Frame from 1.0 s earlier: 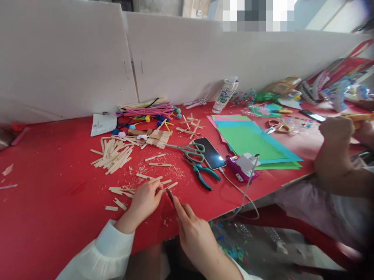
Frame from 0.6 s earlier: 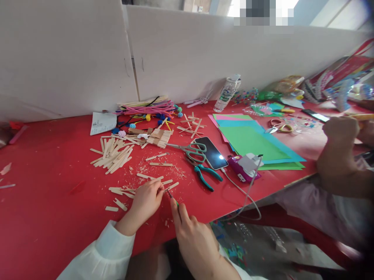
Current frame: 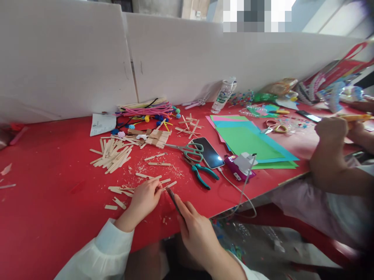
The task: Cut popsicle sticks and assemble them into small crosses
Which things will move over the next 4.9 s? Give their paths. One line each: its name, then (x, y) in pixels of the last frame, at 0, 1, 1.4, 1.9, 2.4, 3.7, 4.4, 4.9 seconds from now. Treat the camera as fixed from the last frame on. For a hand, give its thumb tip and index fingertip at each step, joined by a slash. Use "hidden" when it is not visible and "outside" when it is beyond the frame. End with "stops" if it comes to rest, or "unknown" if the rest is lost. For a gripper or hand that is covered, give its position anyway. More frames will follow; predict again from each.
green utility knife: (174, 199) (178, 206) (173, 199) (176, 203) (179, 206) (172, 198) (174, 202) (180, 207)

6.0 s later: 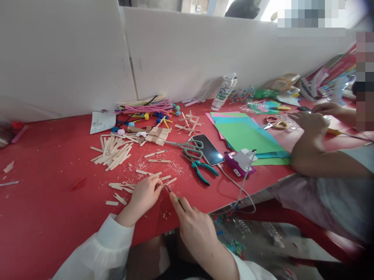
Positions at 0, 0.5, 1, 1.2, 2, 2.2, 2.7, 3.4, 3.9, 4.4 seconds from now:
green utility knife: (175, 199) (179, 202) (173, 196) (176, 197) (175, 198) (179, 199) (180, 203) (195, 194) (191, 183) (184, 200)
left hand: (160, 184)/(162, 188) (160, 184)/(161, 189) (160, 184)/(161, 188) (161, 184)/(162, 188) (160, 184)/(161, 188) (161, 184)/(161, 189) (161, 184)/(161, 188) (169, 190)/(166, 189) (167, 187)/(167, 190) (161, 184)/(161, 187)
right hand: (187, 217)/(171, 195) (181, 208)/(173, 189) (187, 215)/(172, 195) (190, 218)/(173, 195) (184, 210)/(175, 190) (185, 209)/(176, 190) (182, 208)/(173, 189) (190, 190)/(191, 174) (185, 177)/(188, 167) (187, 207)/(177, 188)

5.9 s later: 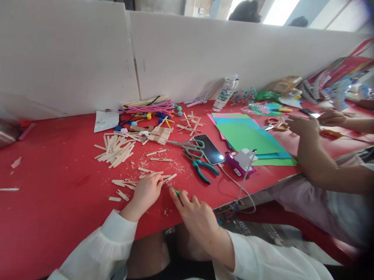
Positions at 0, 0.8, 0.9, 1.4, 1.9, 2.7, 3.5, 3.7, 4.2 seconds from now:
green utility knife: (177, 193) (178, 191) (179, 193) (180, 191) (184, 193) (184, 196) (181, 196) (180, 196) (180, 199)
right hand: (188, 205)/(172, 190) (190, 206)/(174, 187) (189, 204)/(173, 188) (184, 200)/(172, 190) (182, 200)/(171, 190) (185, 199)/(176, 183) (182, 201)/(176, 186) stops

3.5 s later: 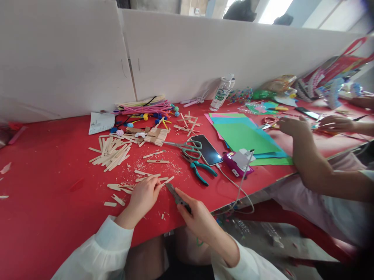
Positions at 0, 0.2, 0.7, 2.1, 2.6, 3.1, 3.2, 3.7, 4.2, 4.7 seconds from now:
green utility knife: (179, 200) (178, 199) (178, 203) (183, 182) stops
notched popsicle stick: (167, 181) (167, 181) (167, 182) (156, 150) (127, 145) (127, 147) (132, 147) (139, 145) (141, 145) (143, 146)
notched popsicle stick: (158, 161) (158, 161) (158, 161) (158, 161) (149, 164) (153, 163) (153, 164) (151, 166) (151, 166) (149, 155)
left hand: (159, 184)/(159, 189) (159, 184)/(159, 188) (159, 184)/(159, 188) (153, 155)/(152, 160) (126, 148)/(126, 157) (127, 150)/(130, 155) (129, 151)/(131, 154) (136, 153)/(138, 152) (140, 151)/(141, 158) (139, 152)/(140, 156)
right hand: (180, 205)/(174, 189) (180, 205)/(174, 189) (179, 209)/(172, 191) (152, 150)/(157, 157) (152, 180)/(154, 178) (163, 164)/(163, 164) (163, 163)/(163, 164) (156, 159)/(155, 160) (155, 158)/(155, 159) (158, 160)/(157, 161)

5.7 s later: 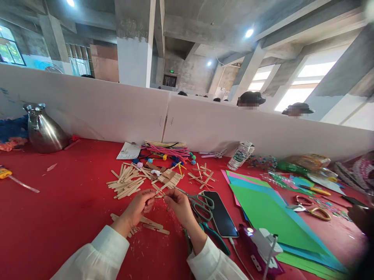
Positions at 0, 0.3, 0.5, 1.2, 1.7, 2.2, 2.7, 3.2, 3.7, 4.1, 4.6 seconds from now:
notched popsicle stick: (163, 187) (167, 192) (164, 189) (163, 189) (164, 187) (166, 191) (153, 191) stops
notched popsicle stick: (161, 191) (160, 188) (160, 189) (156, 190) (158, 191) (156, 192) (150, 189) stops
notched popsicle stick: (159, 197) hidden hidden hidden hidden hidden (167, 195) (164, 185) (161, 191) stops
left hand: (157, 192)/(151, 198) (161, 195)/(156, 201) (160, 194)/(155, 201) (160, 193)/(154, 202) (159, 194)/(155, 203) (160, 193)/(156, 200) (151, 190)/(151, 188) stops
right hand: (165, 197)/(166, 197) (163, 196)/(166, 198) (163, 196)/(166, 198) (165, 197)/(163, 197) (163, 198)/(160, 196) (163, 198)/(161, 198) (170, 197)/(166, 197) (173, 192)/(170, 193) (171, 195)/(170, 198) (172, 193)/(171, 196) (169, 195)/(167, 195)

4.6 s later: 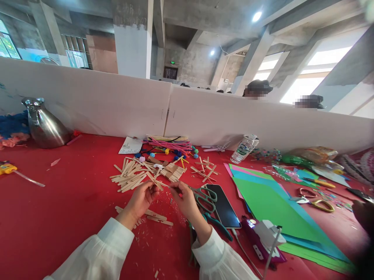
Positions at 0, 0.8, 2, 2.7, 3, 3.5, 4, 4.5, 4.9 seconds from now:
notched popsicle stick: (155, 183) (161, 189) (167, 184) (165, 182) (165, 181) (165, 183) (167, 186) (166, 188) (165, 189)
notched popsicle stick: (153, 180) (159, 185) (158, 182) (158, 183) (158, 183) (159, 185) (157, 186) (157, 190) (160, 192)
notched popsicle stick: (163, 184) (161, 184) (160, 184) (161, 186) (161, 187) (162, 188) (162, 188) (168, 190) (168, 191)
left hand: (153, 183)/(152, 182) (156, 185)/(156, 186) (163, 187)/(157, 193) (160, 186)/(156, 191) (159, 186)/(156, 191) (160, 184)/(156, 189) (162, 187)/(159, 189) (164, 189)/(161, 193) (163, 188)/(161, 192)

